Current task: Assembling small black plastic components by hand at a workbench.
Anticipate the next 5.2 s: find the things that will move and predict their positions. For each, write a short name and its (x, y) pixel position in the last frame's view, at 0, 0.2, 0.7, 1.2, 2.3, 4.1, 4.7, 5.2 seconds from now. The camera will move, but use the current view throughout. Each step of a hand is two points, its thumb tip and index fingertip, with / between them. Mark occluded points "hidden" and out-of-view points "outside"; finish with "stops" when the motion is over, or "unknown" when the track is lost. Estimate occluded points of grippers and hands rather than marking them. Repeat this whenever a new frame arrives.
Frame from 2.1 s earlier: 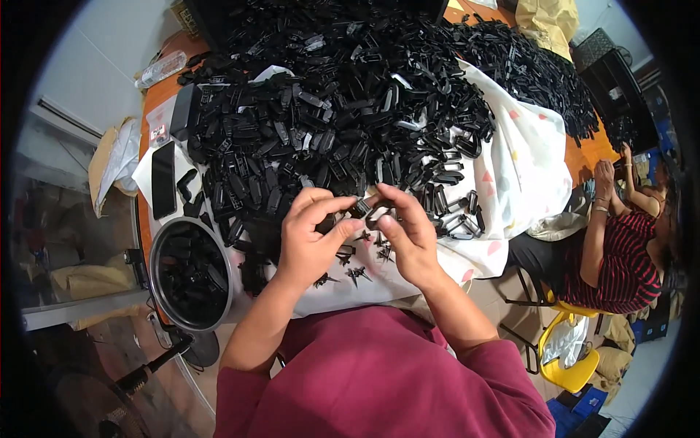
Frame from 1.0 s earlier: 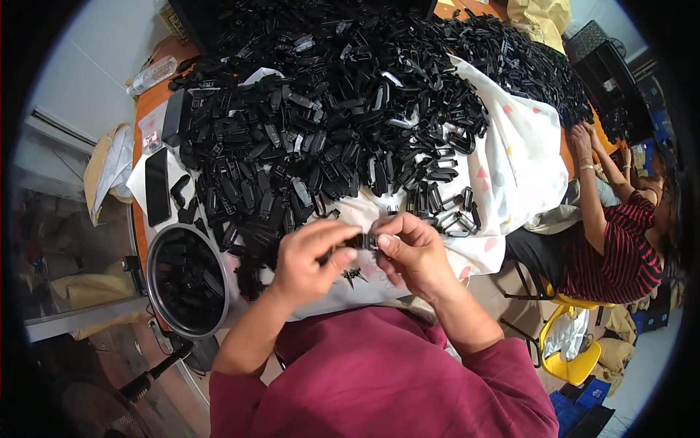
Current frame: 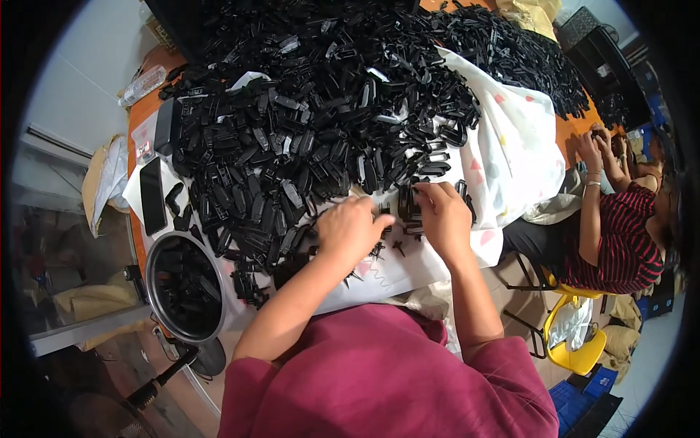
black plastic clip body: hidden (370, 215) (360, 211) (343, 236) (351, 245) hidden hidden hidden
black plastic clip frame: (408, 201) (409, 198) (390, 200) (381, 228) (371, 240) hidden hidden hidden
black plastic clip body: hidden hidden hidden hidden hidden (302, 234) (314, 238) (327, 241)
black plastic clip frame: hidden hidden hidden hidden hidden (339, 219) (369, 207) (347, 238)
left hand: (385, 215)/(370, 210) (377, 218)/(368, 213) (377, 214)/(376, 204) (367, 243)/(361, 215) (348, 253)/(346, 237) (298, 240)/(292, 232) (323, 212)/(313, 206) (339, 250)/(331, 227)
right hand: (424, 199)/(417, 189) (417, 210)/(404, 200) (397, 209)/(405, 179) (396, 215)/(388, 213) (371, 241)/(378, 244) (348, 227)/(340, 221) (375, 216)/(371, 191) (370, 245)/(350, 228)

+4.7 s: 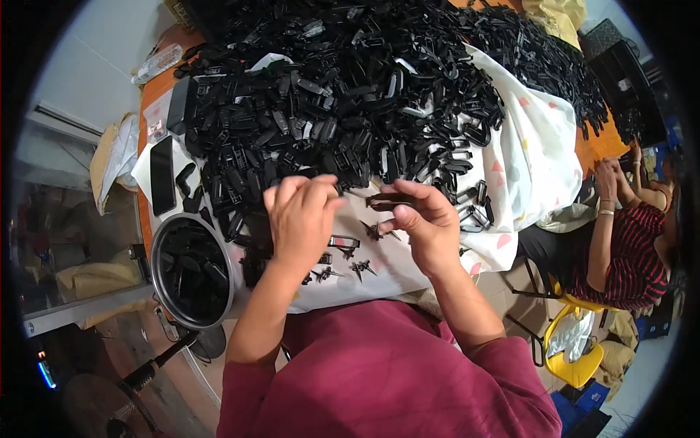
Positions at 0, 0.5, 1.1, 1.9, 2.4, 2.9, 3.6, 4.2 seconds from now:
black plastic clip body: (329, 229) (345, 234) hidden hidden hidden hidden hidden hidden
black plastic clip frame: (389, 201) (365, 232) hidden hidden hidden hidden hidden hidden
black plastic clip body: hidden hidden hidden (334, 179) (368, 210) (372, 212) (363, 225) (368, 239)
black plastic clip frame: hidden hidden hidden (428, 194) (382, 218) (396, 213) (381, 228) (378, 247)
left hand: (340, 203)/(330, 196) (356, 244)/(349, 219) (365, 247)/(360, 221) (326, 170)/(316, 169) (357, 212)/(359, 206) (374, 230)/(370, 202) (360, 233)/(360, 212) (348, 236)/(367, 225)
right hand: (395, 211)/(393, 186) (387, 241)/(369, 222) (381, 252)/(375, 229) (423, 197)/(431, 193) (395, 207)/(394, 187) (400, 235)/(403, 203) (409, 241)/(386, 218) (376, 252)/(382, 225)

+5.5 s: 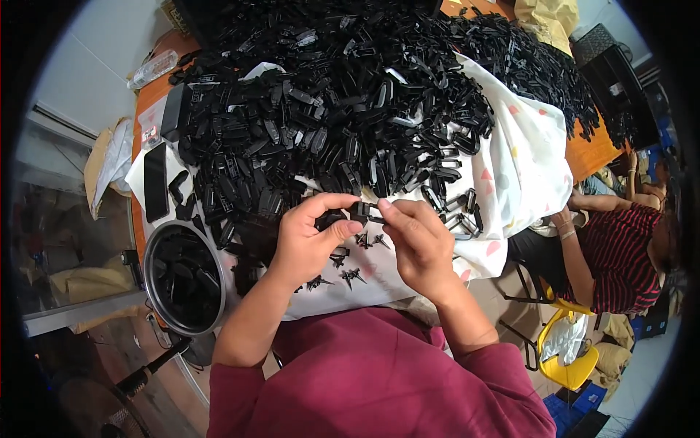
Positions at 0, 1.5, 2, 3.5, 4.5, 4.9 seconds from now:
black plastic clip body: hidden hidden (324, 194) (346, 232) (350, 262) hidden
black plastic clip frame: hidden hidden (430, 197) (384, 233) (362, 267) hidden
left hand: (360, 228)/(354, 203) (307, 173)/(305, 163) (328, 199)/(328, 194) (369, 247)/(358, 218) (332, 266)/(337, 249) (187, 260)/(169, 251)
right hand: (394, 226)/(383, 204) (431, 201)/(439, 195) (432, 205)/(429, 197) (398, 224)/(387, 224) (365, 278)/(368, 249) (375, 260)/(376, 236)

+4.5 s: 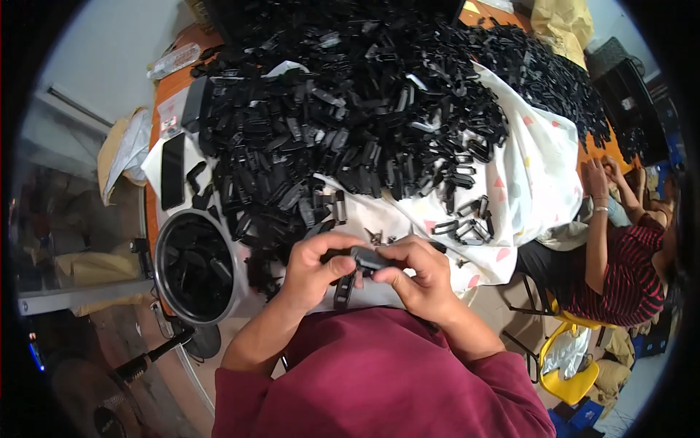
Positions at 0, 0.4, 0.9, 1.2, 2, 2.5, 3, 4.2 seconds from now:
black plastic clip body: hidden hidden (316, 218) (322, 221) (362, 235) hidden hidden hidden
black plastic clip frame: hidden hidden hidden (358, 219) (377, 239) hidden hidden hidden
black plastic clip body: hidden hidden hidden hidden hidden hidden (355, 224) (358, 241)
black plastic clip frame: hidden hidden hidden hidden hidden (351, 203) (380, 216) (379, 243)
left hand: (350, 261)/(356, 246) (202, 247)/(184, 237) (318, 242)/(314, 234) (322, 234)/(316, 232) (358, 247)/(360, 227) (306, 217)/(309, 204) (345, 221)/(348, 210) (364, 252)/(359, 226)
right hand: (381, 275)/(386, 248) (391, 259)/(393, 236) (346, 248)/(341, 231) (360, 235)/(362, 224) (373, 254)/(373, 229) (354, 216)/(356, 191) (380, 221)/(382, 200) (397, 254)/(381, 231)

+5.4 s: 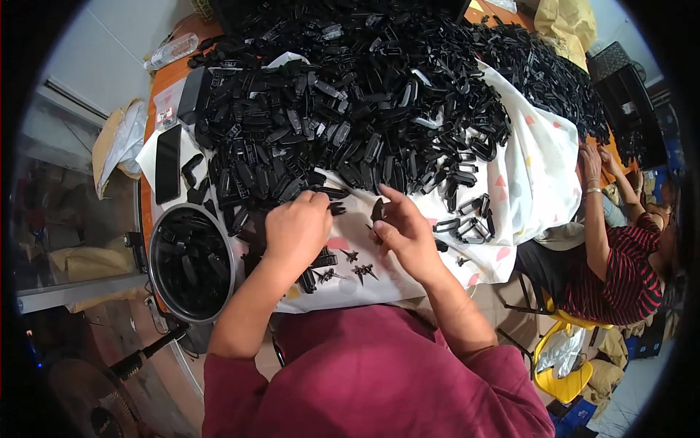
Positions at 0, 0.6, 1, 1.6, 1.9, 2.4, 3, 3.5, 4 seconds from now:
black plastic clip body: (334, 208) (340, 230) (361, 226) (376, 236) (342, 253) hidden hidden hidden hidden
black plastic clip frame: (380, 210) (385, 212) (385, 225) (388, 240) (354, 260) hidden hidden hidden hidden
black plastic clip body: hidden hidden hidden hidden hidden hidden (298, 189) (321, 220) (343, 214)
black plastic clip frame: hidden hidden hidden hidden hidden hidden (365, 190) (367, 217) (366, 214)
left hand: (326, 215)/(320, 213) (356, 235)/(352, 225) (362, 242)/(353, 214) (368, 244)/(373, 223) (316, 250)/(331, 236) (189, 258)/(183, 247) (298, 205)/(288, 188) (342, 230)/(330, 209) (345, 227)/(342, 203)
right hand: (379, 224)/(379, 192) (395, 228)/(400, 204) (392, 237)/(390, 214) (382, 251)/(390, 230) (342, 270)/(353, 245) (337, 220)/(330, 196) (372, 201)/(369, 179) (368, 226)/(363, 196) (380, 224)/(371, 202)

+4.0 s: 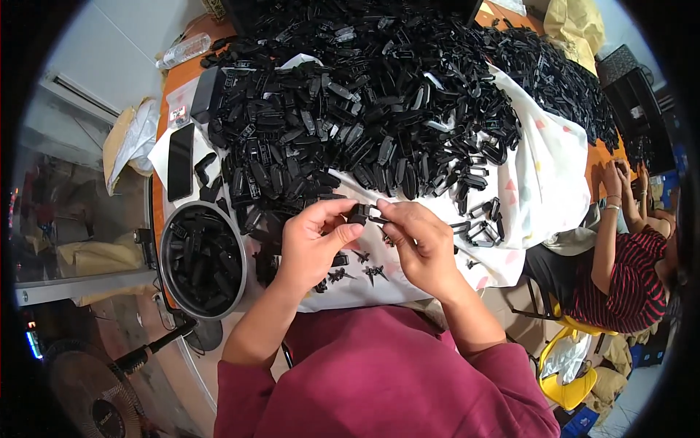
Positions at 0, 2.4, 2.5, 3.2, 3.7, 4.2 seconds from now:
black plastic clip body: hidden (367, 242) (368, 242) (371, 240) (378, 237) (376, 264)
black plastic clip frame: hidden (391, 239) (391, 240) (391, 238) (390, 238) (389, 263)
left hand: (358, 226)/(355, 203) (373, 246)/(367, 229) (374, 247)/(370, 227) (380, 257)/(376, 230) (393, 251)/(389, 225) (382, 268)/(380, 247)
right hand: (392, 225)/(384, 203) (416, 235)/(407, 205) (409, 239)/(401, 207) (400, 250)/(394, 224) (401, 253)/(400, 230) (392, 271)/(401, 247)

